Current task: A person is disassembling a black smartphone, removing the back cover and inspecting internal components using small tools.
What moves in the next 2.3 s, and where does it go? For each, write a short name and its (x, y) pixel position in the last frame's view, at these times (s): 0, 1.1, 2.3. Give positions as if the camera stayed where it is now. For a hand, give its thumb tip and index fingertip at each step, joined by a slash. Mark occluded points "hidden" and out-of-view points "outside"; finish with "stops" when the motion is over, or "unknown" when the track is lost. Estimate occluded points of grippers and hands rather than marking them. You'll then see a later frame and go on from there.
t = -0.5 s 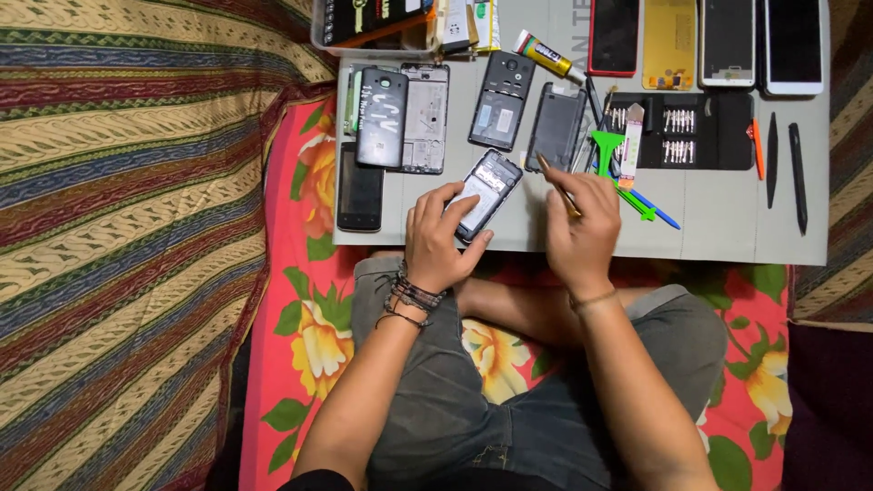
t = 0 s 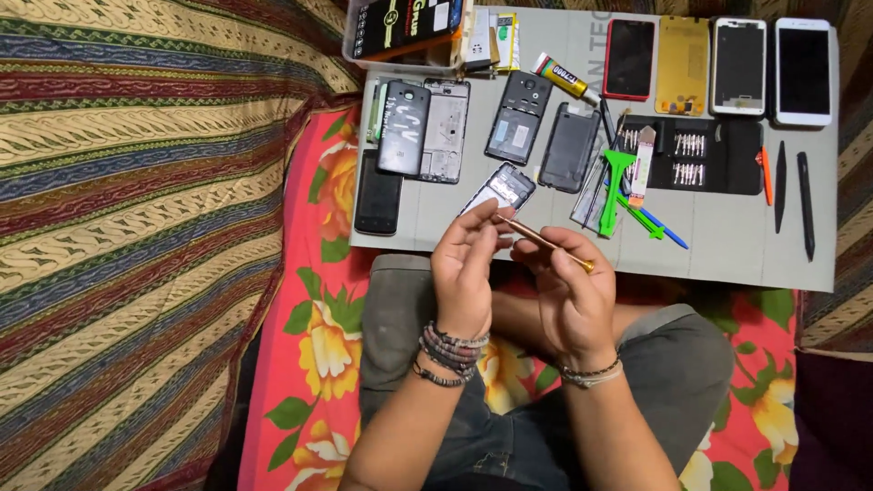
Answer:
gold precision screwdriver: (544, 243) (545, 270) (553, 279)
left hand: (492, 229)/(494, 202) (484, 247)/(495, 241) (506, 263)/(515, 254)
right hand: (558, 253)/(545, 231) (559, 282)/(546, 257) (549, 286)/(548, 263)

